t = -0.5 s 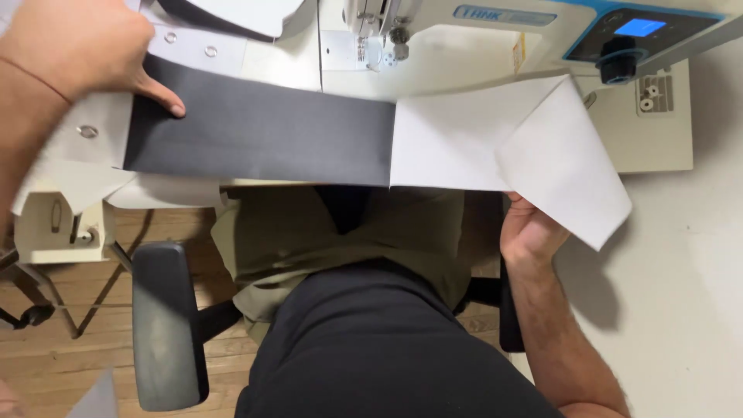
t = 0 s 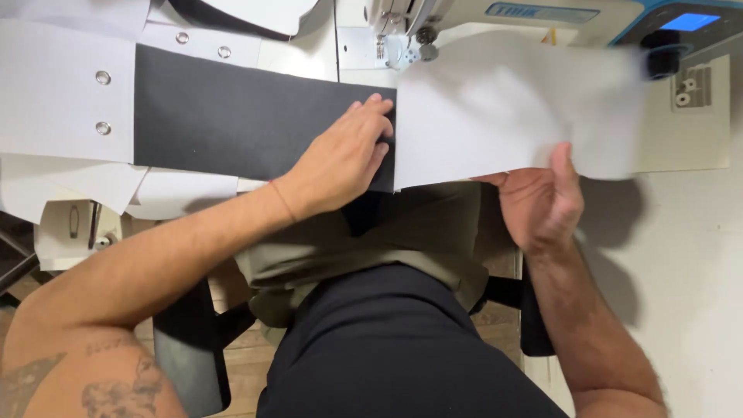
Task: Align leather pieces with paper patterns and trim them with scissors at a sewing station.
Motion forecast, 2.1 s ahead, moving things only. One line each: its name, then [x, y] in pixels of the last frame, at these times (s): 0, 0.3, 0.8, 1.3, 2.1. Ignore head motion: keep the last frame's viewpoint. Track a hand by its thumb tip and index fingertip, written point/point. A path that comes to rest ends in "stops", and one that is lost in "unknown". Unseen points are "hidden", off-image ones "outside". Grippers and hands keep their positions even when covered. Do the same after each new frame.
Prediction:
black and white leather strip: [319, 131] [321, 135] [309, 125] [302, 121] [297, 109]
left hand: [389, 152]/[386, 134] [390, 168]/[407, 131] [375, 155]/[390, 116] [372, 147]/[389, 100] [370, 133]/[388, 87]
right hand: [577, 171]/[544, 158] [609, 198]/[615, 203] [448, 157]/[451, 122] [398, 127]/[395, 77] [401, 116]/[407, 83]

